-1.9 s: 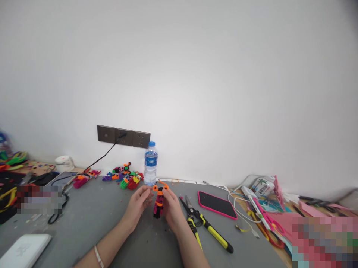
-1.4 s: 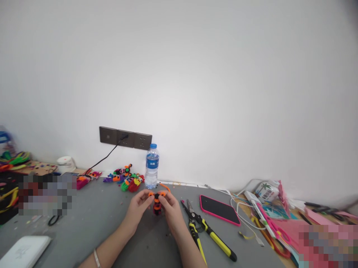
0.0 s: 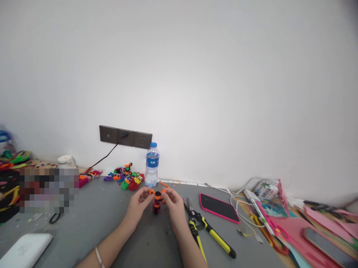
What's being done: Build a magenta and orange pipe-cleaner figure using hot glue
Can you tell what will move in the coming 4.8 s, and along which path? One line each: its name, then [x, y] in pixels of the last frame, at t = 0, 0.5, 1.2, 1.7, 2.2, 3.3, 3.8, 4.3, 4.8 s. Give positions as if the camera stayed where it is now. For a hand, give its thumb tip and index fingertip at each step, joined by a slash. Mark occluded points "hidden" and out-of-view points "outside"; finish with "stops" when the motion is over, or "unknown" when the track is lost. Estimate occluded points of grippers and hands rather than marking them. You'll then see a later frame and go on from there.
magenta, orange and black pipe-cleaner figure: [157, 201] [157, 202] [157, 203] [156, 202] [155, 200] [150, 193] [150, 194] [149, 195] [156, 189]
left hand: [155, 194]/[154, 193] [154, 192]/[153, 194] [154, 194]/[153, 195] [156, 198]/[156, 194] [157, 198]/[156, 194] [150, 190]/[146, 184] [151, 191]/[147, 187] [152, 193]/[149, 188] [150, 189]/[150, 187]
right hand: [162, 192]/[162, 192] [162, 192]/[162, 193] [162, 193]/[161, 194] [160, 195]/[159, 193] [161, 192]/[159, 191] [153, 201]/[154, 196] [153, 201]/[154, 196] [153, 202]/[153, 197] [156, 194]/[155, 194]

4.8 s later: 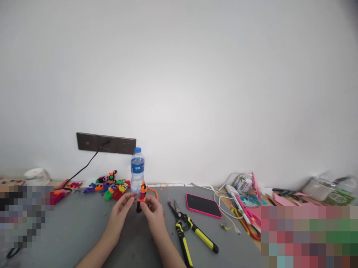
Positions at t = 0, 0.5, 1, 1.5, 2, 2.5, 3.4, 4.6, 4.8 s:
magenta, orange and black pipe-cleaner figure: [142, 197] [149, 193] [145, 194] [145, 194] [145, 194] [145, 194] [145, 194] [140, 194] [140, 194]
orange pipe cleaner: [155, 191] [155, 191] [155, 191] [155, 191] [155, 191] [155, 191] [155, 191] [154, 201] [162, 194]
left hand: [134, 198]/[135, 195] [142, 205]/[142, 203] [143, 207]/[143, 206] [143, 207]/[142, 208] [144, 208]/[139, 212] [144, 209]/[139, 213] [143, 208]/[140, 212] [136, 201]/[139, 206] [136, 201]/[139, 207]
right hand: [141, 202]/[141, 202] [149, 196]/[145, 196] [146, 199]/[144, 198] [145, 199]/[144, 198] [146, 199]/[144, 200] [145, 199]/[143, 200] [145, 199]/[143, 198] [156, 203]/[153, 205] [160, 196]/[156, 197]

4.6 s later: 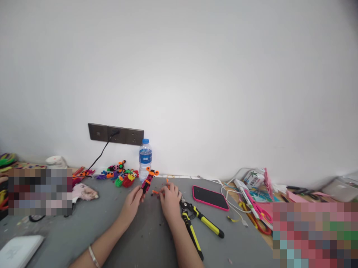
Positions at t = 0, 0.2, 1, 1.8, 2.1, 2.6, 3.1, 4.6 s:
magenta, orange and black pipe-cleaner figure: [148, 182] [147, 182] [155, 203] stops
orange pipe cleaner: [161, 190] [169, 184] [157, 188] [156, 188] [157, 190] [157, 190] [155, 186] [161, 197]
yellow and black shears: [191, 212] [191, 212] [191, 212] [191, 212] [191, 212] [191, 212] [191, 212] [193, 238]
left hand: [144, 189]/[147, 193] [144, 188]/[146, 194] [148, 191]/[148, 196] [148, 189]/[147, 191] [150, 193]/[148, 196] [154, 201]/[153, 205] [144, 185]/[142, 189] [150, 199]/[148, 201]
right hand: [163, 192]/[160, 193] [167, 185]/[163, 186] [157, 187]/[154, 190] [156, 185]/[154, 190] [158, 184]/[156, 188] [155, 186]/[155, 191] [161, 183]/[161, 187] [198, 256]/[194, 239]

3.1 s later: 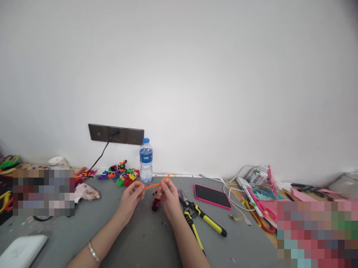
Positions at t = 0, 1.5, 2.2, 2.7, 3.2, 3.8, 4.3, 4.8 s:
orange pipe cleaner: [156, 185] [163, 195] [161, 199] [163, 197] [164, 197] [165, 198] [162, 202] [160, 199]
yellow and black shears: [192, 210] [195, 238] [184, 228] [185, 229] [184, 226] [186, 228] [191, 232] [204, 224]
left hand: [145, 185]/[143, 188] [152, 198]/[149, 200] [153, 200]/[151, 202] [153, 201]/[151, 202] [154, 201]/[152, 204] [154, 202]/[152, 204] [153, 201]/[151, 202] [152, 197]/[150, 196]
right hand: [162, 182]/[162, 187] [200, 255]/[196, 238] [187, 242]/[185, 228] [187, 242]/[185, 228] [187, 240]/[185, 227] [189, 242]/[186, 229] [194, 250]/[189, 234] [204, 230]/[208, 216]

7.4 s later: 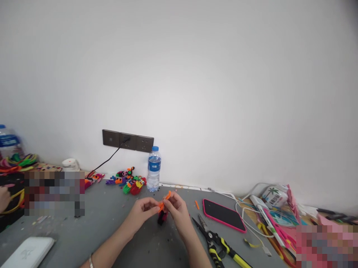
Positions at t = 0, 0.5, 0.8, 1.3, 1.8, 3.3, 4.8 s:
orange pipe cleaner: [165, 199] [164, 199] [165, 200] [165, 201] [166, 204] [154, 202] [164, 202]
left hand: [162, 208]/[160, 210] [159, 205]/[158, 201] [157, 204]/[158, 202] [157, 205]/[159, 206] [156, 203]/[158, 206] [152, 195]/[150, 196] [159, 202]/[157, 203]
right hand: [164, 199]/[165, 202] [165, 199]/[165, 201] [163, 199]/[165, 201] [163, 200]/[165, 201] [162, 201]/[170, 203] [156, 206]/[155, 205] [164, 202]/[165, 202]

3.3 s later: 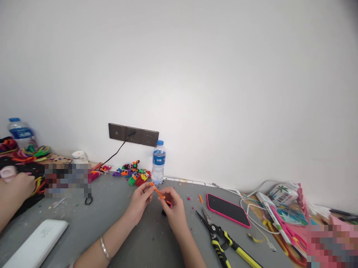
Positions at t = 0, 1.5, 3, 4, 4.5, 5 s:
orange pipe cleaner: [159, 193] [168, 193] [165, 194] [165, 194] [165, 194] [161, 195]
left hand: [156, 187]/[155, 187] [163, 193]/[161, 194] [160, 195]/[162, 197] [160, 195]/[162, 198] [162, 195]/[161, 198] [161, 195]/[159, 196]
right hand: [160, 197]/[159, 196] [168, 194]/[170, 194] [167, 192]/[171, 193] [167, 192]/[168, 192] [166, 193]/[165, 196] [165, 194]/[164, 198]

